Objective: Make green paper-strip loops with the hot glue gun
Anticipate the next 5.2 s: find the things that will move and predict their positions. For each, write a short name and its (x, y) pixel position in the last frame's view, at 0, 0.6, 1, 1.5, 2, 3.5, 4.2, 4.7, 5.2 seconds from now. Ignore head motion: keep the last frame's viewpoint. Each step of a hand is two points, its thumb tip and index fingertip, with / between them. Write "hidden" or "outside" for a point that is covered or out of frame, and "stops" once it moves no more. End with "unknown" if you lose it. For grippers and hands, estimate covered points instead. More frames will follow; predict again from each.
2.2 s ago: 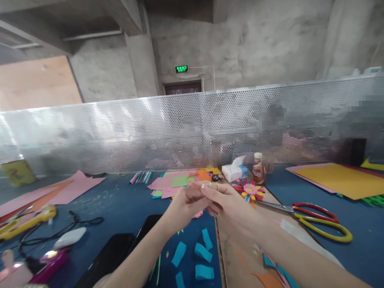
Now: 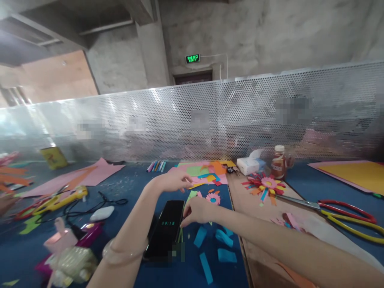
green paper-strip loop: (212, 206) (210, 219) stops
thin green paper strip: (181, 235) (184, 228) (188, 221) (190, 214) (195, 197) (209, 199) (207, 177) (209, 166) (209, 164)
left hand: (195, 185)/(194, 184) (196, 186)/(195, 182) (192, 195)/(190, 197) (195, 207)/(195, 211) (193, 197)/(192, 197) (203, 199)/(208, 197) (204, 182)/(204, 178) (207, 167)/(205, 165) (208, 164)/(207, 164)
right hand: (180, 225)/(185, 219) (186, 219)/(189, 218) (192, 211)/(193, 212) (195, 200)/(199, 201) (199, 191)/(200, 194) (214, 205)/(212, 206) (211, 178)/(210, 180) (211, 164)/(209, 167) (212, 165)/(211, 166)

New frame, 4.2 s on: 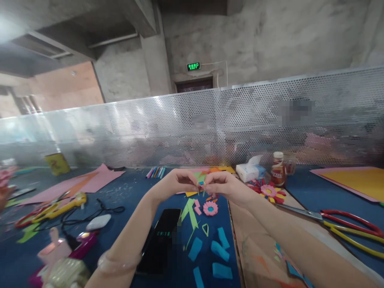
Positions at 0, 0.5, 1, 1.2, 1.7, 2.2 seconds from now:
thin green paper strip: (201, 186) (202, 175) (203, 173) (203, 173) (204, 172) (206, 176)
left hand: (198, 191)/(198, 187) (201, 176)/(199, 174) (202, 174)/(202, 173) (202, 174)/(200, 174) (204, 177)/(201, 174) (205, 178)/(204, 176)
right hand: (204, 188)/(205, 189) (204, 173)/(203, 176) (206, 174)/(205, 175) (206, 174)/(205, 175) (206, 173)/(207, 175) (210, 170)/(209, 175)

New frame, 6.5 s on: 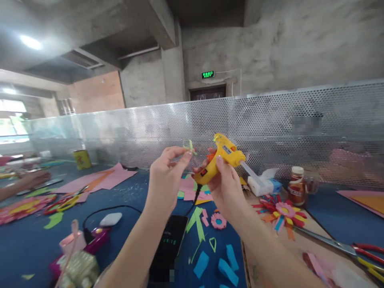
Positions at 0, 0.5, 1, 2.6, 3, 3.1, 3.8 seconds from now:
thin green paper strip: (190, 148) (170, 144) stops
yellow hot glue gun: (223, 155) (211, 165) (209, 175) (206, 178) (206, 178) (207, 178) (209, 176)
left hand: (191, 154)/(193, 151) (171, 148)/(172, 148) (172, 149)/(173, 151) stops
right hand: (217, 157)/(213, 149) (199, 175)/(199, 176) (199, 181)/(198, 184) (200, 184)/(196, 186) (200, 185)/(194, 187) unknown

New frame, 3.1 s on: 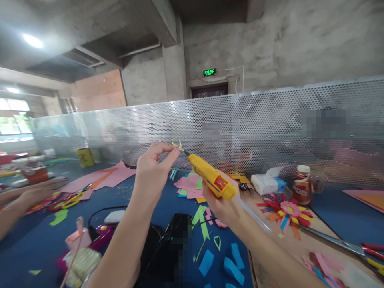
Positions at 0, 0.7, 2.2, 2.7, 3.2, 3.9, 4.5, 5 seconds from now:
thin green paper strip: (177, 143) (177, 144) (118, 125) (142, 131) (182, 145) (213, 160) (210, 164) (208, 165)
yellow hot glue gun: (211, 176) (213, 174) (174, 124) (155, 150) (127, 189) stops
left hand: (180, 148)/(179, 150) (180, 148)/(179, 150) (128, 131)/(127, 130) (146, 137)/(145, 137) (180, 149)/(183, 152) (211, 165)/(211, 170) (209, 164)/(206, 171) (209, 163)/(207, 173)

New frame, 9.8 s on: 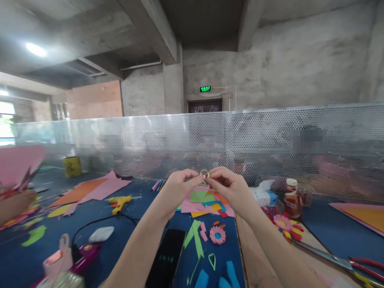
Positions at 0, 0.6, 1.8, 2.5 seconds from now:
left hand: (205, 176)/(207, 184) (206, 179)/(206, 187) (206, 186)/(205, 193) (205, 184)/(206, 188)
right hand: (208, 180)/(207, 181) (208, 182)/(208, 182) (208, 191)/(211, 188) (214, 177)/(213, 182)

